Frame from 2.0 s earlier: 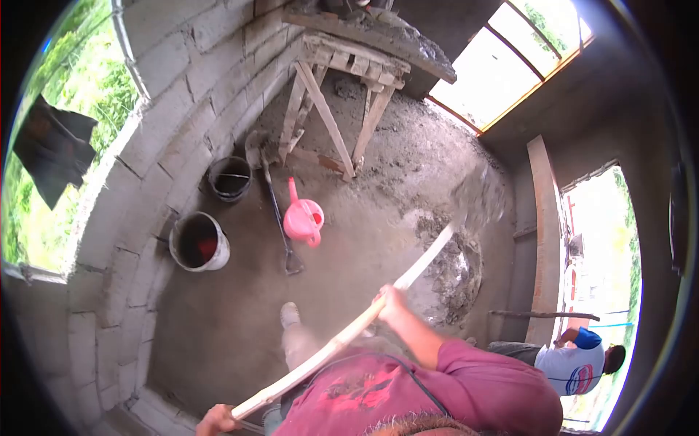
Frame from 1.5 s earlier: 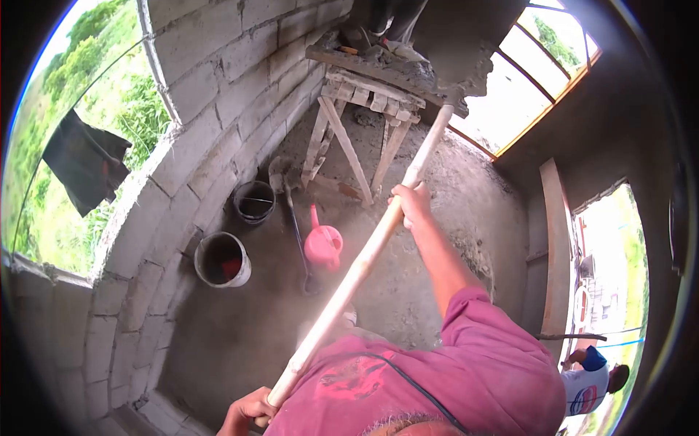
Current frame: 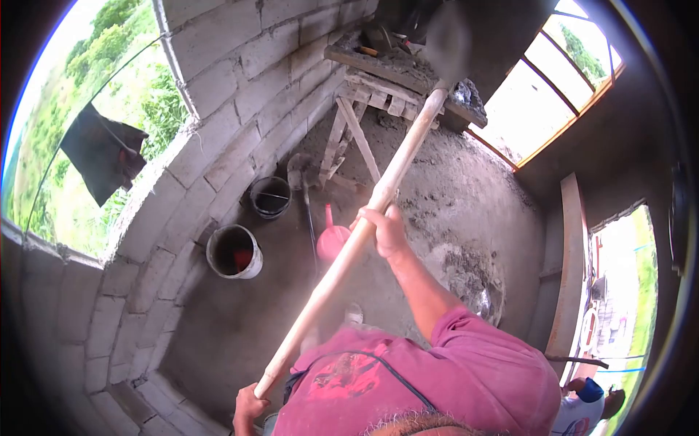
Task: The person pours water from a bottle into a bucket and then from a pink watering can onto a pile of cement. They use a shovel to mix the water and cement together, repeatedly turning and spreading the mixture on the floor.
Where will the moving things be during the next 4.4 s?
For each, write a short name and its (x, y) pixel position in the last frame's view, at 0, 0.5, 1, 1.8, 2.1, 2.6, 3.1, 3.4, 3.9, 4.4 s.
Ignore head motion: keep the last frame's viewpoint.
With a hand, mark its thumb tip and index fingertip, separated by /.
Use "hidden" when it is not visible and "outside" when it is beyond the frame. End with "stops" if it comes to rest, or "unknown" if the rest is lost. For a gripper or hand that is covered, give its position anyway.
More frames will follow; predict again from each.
long bamboo-handled shovel: (377, 205) (336, 203) (352, 200) (376, 280) (348, 257) (361, 264) (364, 254) (366, 251) (357, 286) (348, 256)
left hand: (271, 403)/(267, 393) (267, 429)/(263, 423) (269, 429)/(264, 426) (210, 416)/(202, 406) (223, 431)/(218, 423) outside/(231, 434) outside/(224, 435) outside/(236, 435) outside/(220, 435) outside/(226, 433)
right hand: (367, 207)/(370, 202) (322, 214)/(325, 209) (343, 207)/(346, 203) (370, 268)/(374, 267) (330, 262)/(335, 259) (349, 259)/(353, 259) (353, 258)/(357, 253) (356, 253)/(361, 249) (355, 266)/(359, 263) (338, 261)/(339, 261)

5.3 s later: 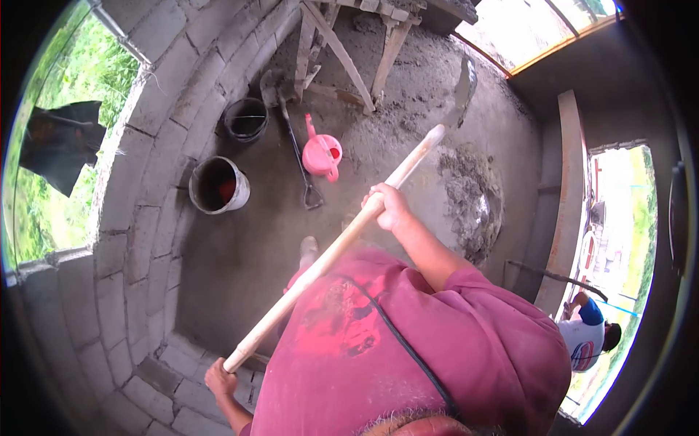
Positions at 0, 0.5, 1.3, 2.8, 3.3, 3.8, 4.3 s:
long bamboo-handled shovel: (363, 219) (352, 263) (379, 286) outside (422, 390) (420, 307) (440, 339)
left hand: (229, 371)/(226, 367) (207, 359)/(205, 345) (236, 340)/(235, 321) outside (364, 429)/(361, 425) (354, 363)/(345, 361) (421, 377)/(420, 376)
right hand: (374, 187)/(374, 189) (374, 236)/(374, 238) (405, 336)/(405, 332) (360, 400)/(364, 395) (376, 416)/(377, 412) (435, 394)/(436, 389) (464, 374)/(464, 372)

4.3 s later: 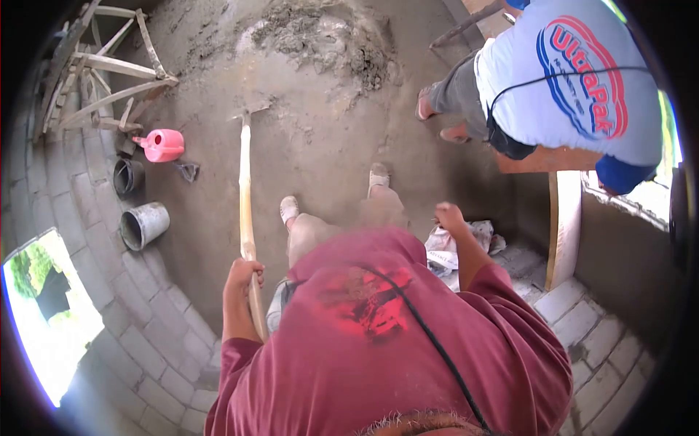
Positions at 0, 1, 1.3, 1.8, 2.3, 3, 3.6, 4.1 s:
long bamboo-handled shovel: (246, 204) (342, 271) (351, 266) (378, 192) (405, 169) (362, 186) (337, 243) (360, 113)
left hand: (261, 266)/(259, 266) (322, 397)/(315, 390) (338, 401)/(330, 396) (376, 307)/(363, 303) (418, 266)/(403, 268) (390, 296)/(393, 284) (337, 360)/(330, 355) (381, 179)/(372, 181)
right hand: (434, 215)/(434, 211) (335, 263)/(338, 265) (342, 272)/(345, 273) (370, 177)/(373, 177) (398, 155)/(401, 156) (353, 156)/(356, 151) (336, 228)/(341, 232) (359, 105)/(360, 105)

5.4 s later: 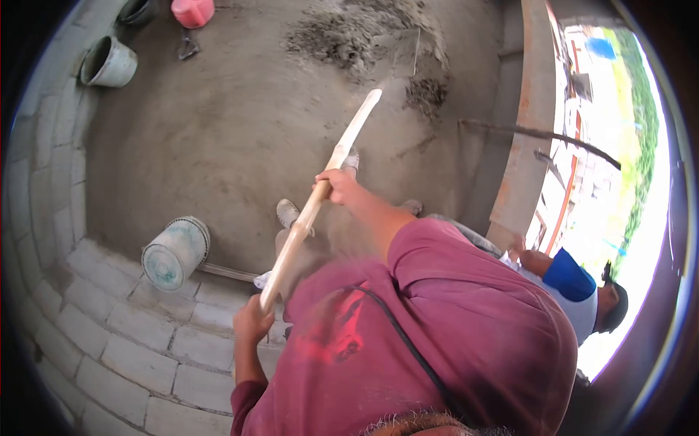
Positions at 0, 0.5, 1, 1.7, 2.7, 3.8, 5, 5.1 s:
long bamboo-handled shovel: (321, 191) (331, 244) (409, 156) (367, 172) (454, 65) outside outside outside
left hand: (273, 314)/(262, 301) (278, 391)/(265, 385) (383, 243)/(374, 237) (334, 316)/(334, 309) (435, 57)/(428, 66) unknown
right hand: (318, 176)/(319, 175) (317, 241)/(322, 245) (404, 139)/(407, 141) (360, 164)/(368, 162) (458, 69)/(458, 74) outside outside outside

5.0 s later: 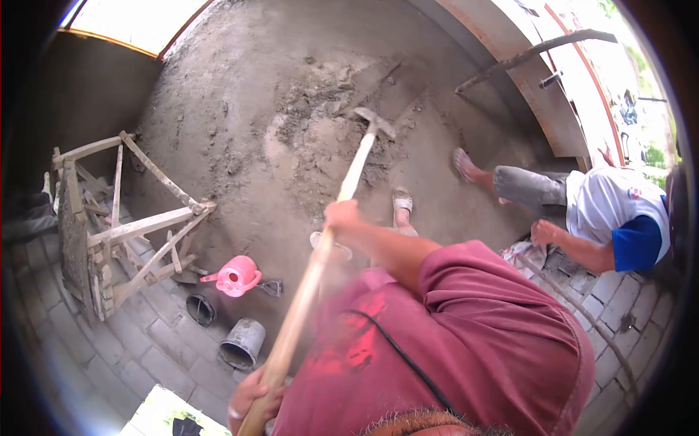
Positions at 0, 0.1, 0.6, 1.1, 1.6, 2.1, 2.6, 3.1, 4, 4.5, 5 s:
long bamboo-handled shovel: (331, 229) (325, 243) (368, 229) (360, 245) (354, 257) (349, 249) (329, 155) (288, 227) (291, 166) (284, 258) (283, 276)
left hand: (263, 390)/(282, 367) (263, 417)/(279, 389) (308, 387)/(316, 348) (312, 401)/(319, 359) (301, 417)/(303, 373) (308, 419)/(312, 372) (308, 266)/(323, 246) (255, 357)/(275, 336) (279, 263)/(292, 241) (285, 383)/(293, 362) (310, 418)/(314, 392)
right hand: (330, 207)/(338, 208) (320, 229)/(330, 227) (360, 206)/(372, 200) (357, 211)/(359, 211) (353, 229)/(355, 231) (350, 215)/(353, 215) (333, 114)/(336, 117) (306, 189)/(309, 191) (296, 126)/(302, 127) (293, 221)/(300, 219) (284, 251)/(288, 247)

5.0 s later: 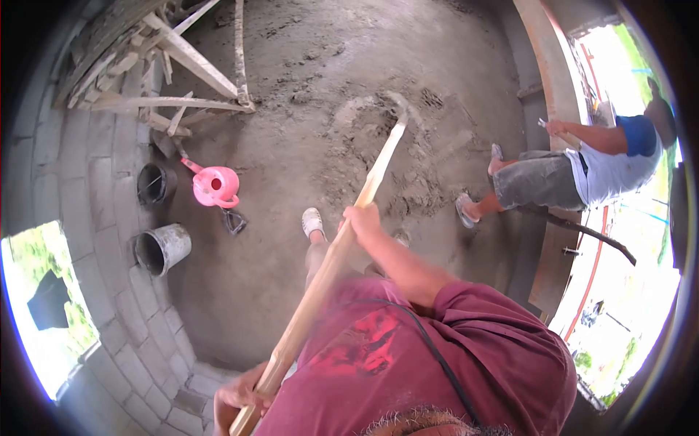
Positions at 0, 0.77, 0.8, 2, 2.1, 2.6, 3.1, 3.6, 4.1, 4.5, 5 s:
long bamboo-handled shovel: (347, 233) (365, 169) (372, 172) (455, 220) (449, 181) (452, 84) outside outside hidden outside outside
left hand: (273, 399)/(285, 369) (323, 270)/(323, 264) (320, 273)/(319, 267) (214, 243)/(213, 240) (199, 226)/(198, 225) (204, 106)/(203, 104) outside outside outside outside outside
right hand: (347, 210)/(350, 210) (349, 238)/(347, 242) (356, 246)/(354, 249) (556, 426)/(553, 370) (580, 415)/(584, 361) unknown

